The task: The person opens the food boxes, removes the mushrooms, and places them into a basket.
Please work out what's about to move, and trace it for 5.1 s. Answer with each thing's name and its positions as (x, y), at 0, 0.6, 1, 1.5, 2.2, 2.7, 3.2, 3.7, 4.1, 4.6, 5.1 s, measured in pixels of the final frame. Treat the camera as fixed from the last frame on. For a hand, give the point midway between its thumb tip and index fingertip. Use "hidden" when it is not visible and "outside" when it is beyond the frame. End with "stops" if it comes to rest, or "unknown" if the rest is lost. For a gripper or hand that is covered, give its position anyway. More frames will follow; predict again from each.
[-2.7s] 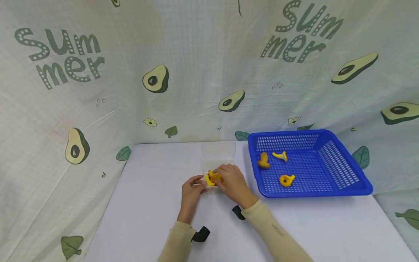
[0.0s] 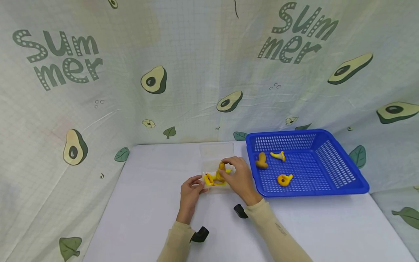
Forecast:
long brown mushroom: (221, 172) (229, 171) (237, 172) (251, 167) (269, 165) (279, 164) stops
right hand: (222, 167) (235, 168) (243, 169) (261, 168) (284, 168) (293, 166) (297, 162) (272, 169) (245, 176) (224, 177) (220, 175)

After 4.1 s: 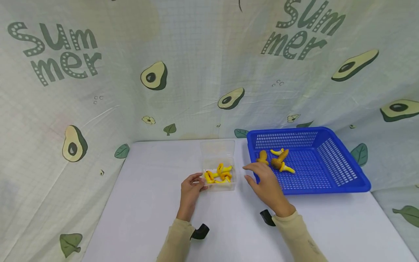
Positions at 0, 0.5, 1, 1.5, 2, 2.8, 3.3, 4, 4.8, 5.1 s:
yellow chanterelle mushroom: (209, 178) (209, 178) (209, 178) (209, 178) (208, 178) (209, 178) (211, 178) (213, 173) (229, 169) (235, 169)
right hand: (246, 174) (226, 175) (221, 173) (212, 176) (208, 177) (208, 177) (213, 178) (218, 170) (236, 167) (243, 167)

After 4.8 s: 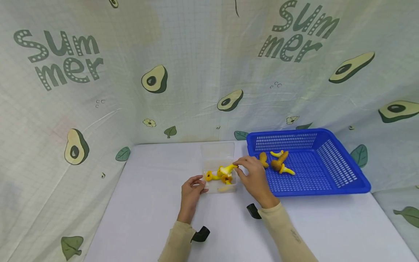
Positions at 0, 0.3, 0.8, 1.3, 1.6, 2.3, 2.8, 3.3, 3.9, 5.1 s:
yellow chanterelle mushroom: (228, 170) (234, 170) (247, 168) (266, 164) (270, 179) stops
right hand: (236, 168) (242, 169) (257, 168) (279, 164) (285, 162) (252, 173) (230, 177) (219, 176) (211, 177) (209, 179)

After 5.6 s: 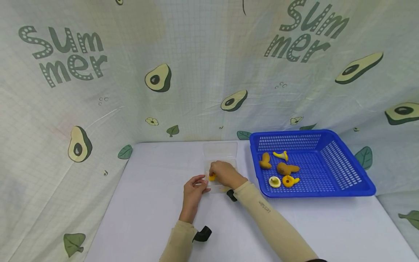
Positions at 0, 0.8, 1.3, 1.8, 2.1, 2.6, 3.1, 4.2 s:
yellow chanterelle mushroom: (213, 178) (216, 174) (222, 168) (241, 166) (255, 164) (271, 167) (268, 173) (268, 173)
right hand: (213, 177) (216, 172) (224, 169) (245, 166) (260, 166) (277, 167) (279, 168) (237, 178)

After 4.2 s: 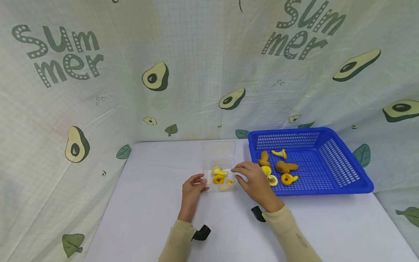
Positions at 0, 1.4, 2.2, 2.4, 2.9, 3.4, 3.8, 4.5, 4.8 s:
yellow chanterelle mushroom: (219, 180) (219, 180) (217, 180) (217, 180) (217, 181) (218, 180) (219, 172) (233, 166) (246, 164)
right hand: (235, 176) (217, 179) (217, 180) (217, 180) (218, 181) (219, 179) (222, 176) (238, 174) (253, 172)

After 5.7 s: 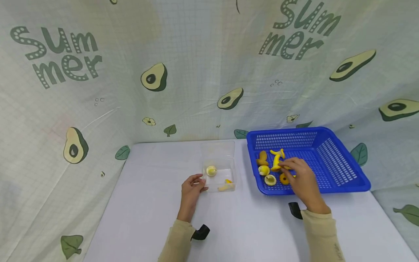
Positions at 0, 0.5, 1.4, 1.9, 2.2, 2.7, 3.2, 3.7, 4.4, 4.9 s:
yellow chanterelle mushroom: (276, 164) (280, 184) stops
yellow chanterelle mushroom: (211, 171) (211, 171) (211, 171) (211, 171) (211, 171) (211, 170) (211, 170) (216, 168) (248, 161) (273, 165)
right hand: (284, 169) (288, 172) (256, 176) (226, 173) (215, 173) (213, 174) (214, 174) (219, 171) (256, 167) (281, 166)

